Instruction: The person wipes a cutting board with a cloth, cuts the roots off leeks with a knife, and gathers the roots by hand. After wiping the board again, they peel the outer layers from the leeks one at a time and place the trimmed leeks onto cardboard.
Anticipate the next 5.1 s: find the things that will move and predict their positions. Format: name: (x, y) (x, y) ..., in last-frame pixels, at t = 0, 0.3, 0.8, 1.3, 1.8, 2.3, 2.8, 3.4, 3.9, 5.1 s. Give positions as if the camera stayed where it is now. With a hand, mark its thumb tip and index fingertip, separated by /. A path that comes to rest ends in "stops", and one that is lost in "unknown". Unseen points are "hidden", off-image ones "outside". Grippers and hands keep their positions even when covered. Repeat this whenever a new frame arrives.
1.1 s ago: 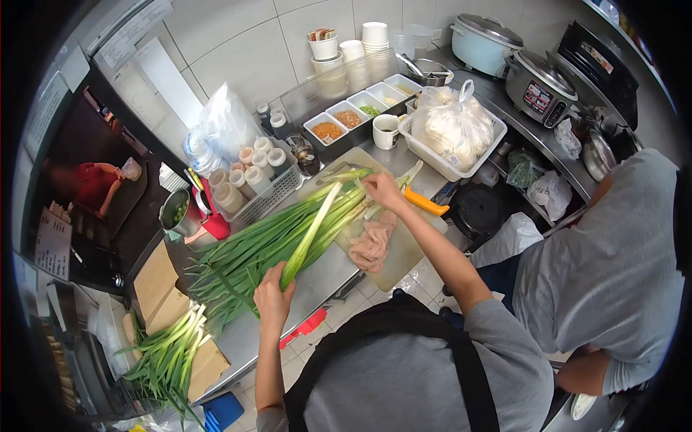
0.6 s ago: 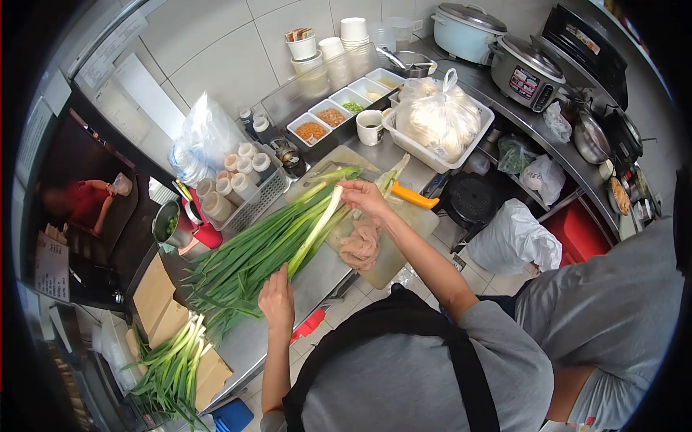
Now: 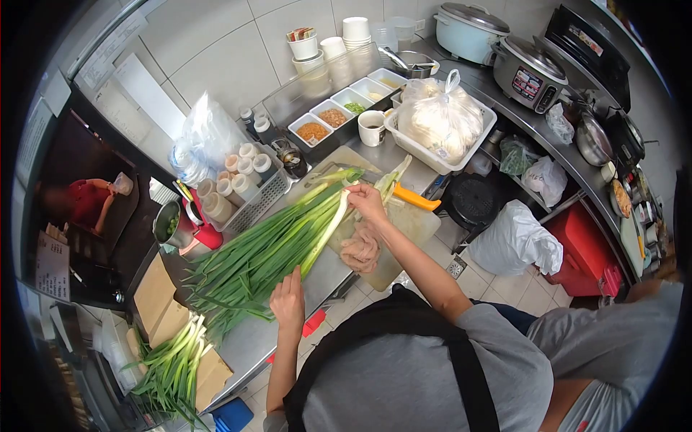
thick leek: (322, 239) (322, 238) (321, 236) (302, 235) (302, 234) (307, 242) (309, 231) (328, 225) (329, 216) (260, 242)
thin leek: hidden hidden hidden hidden hidden (322, 238) (321, 236) hidden hidden (353, 242)
pinkish-brown cloth: (360, 249) (360, 249) (360, 249) (360, 249) (360, 249) (360, 249) (363, 249) (343, 244) (357, 224) (345, 255)
left hand: (297, 287)/(296, 267) (294, 286)/(295, 266) (295, 285)/(294, 266) (289, 274)/(291, 261) (287, 269)/(295, 262) (290, 285)/(281, 273) (300, 269)/(288, 257) (325, 266)/(317, 249) (317, 254)/(309, 248) (245, 264)/(242, 258)
right hand: (345, 194)/(344, 190) (347, 193)/(346, 190) (350, 192)/(348, 189) (346, 190)/(347, 182) (346, 197)/(347, 184) (361, 184)/(356, 178) (361, 253)/(359, 241) (334, 239)/(323, 233) (377, 202)/(355, 205) (351, 255)/(340, 243)

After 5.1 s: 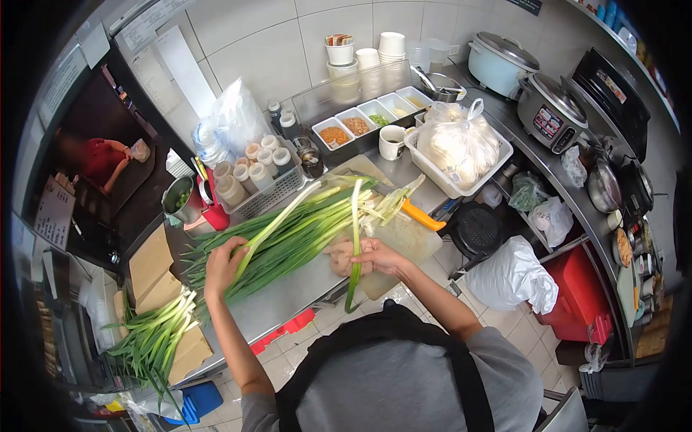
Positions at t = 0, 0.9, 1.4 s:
thick leek: (267, 230) (300, 231) (329, 226)
thin leek: (356, 246) (321, 241) (360, 256)
pinkish-brown cloth: (346, 257) (354, 228) (336, 251)
left hand: (249, 248)/(247, 242) (294, 282)/(288, 262) (322, 269)/(321, 250)
right hand: (352, 259)/(343, 245) (369, 211)/(357, 204) (341, 244)/(326, 227)

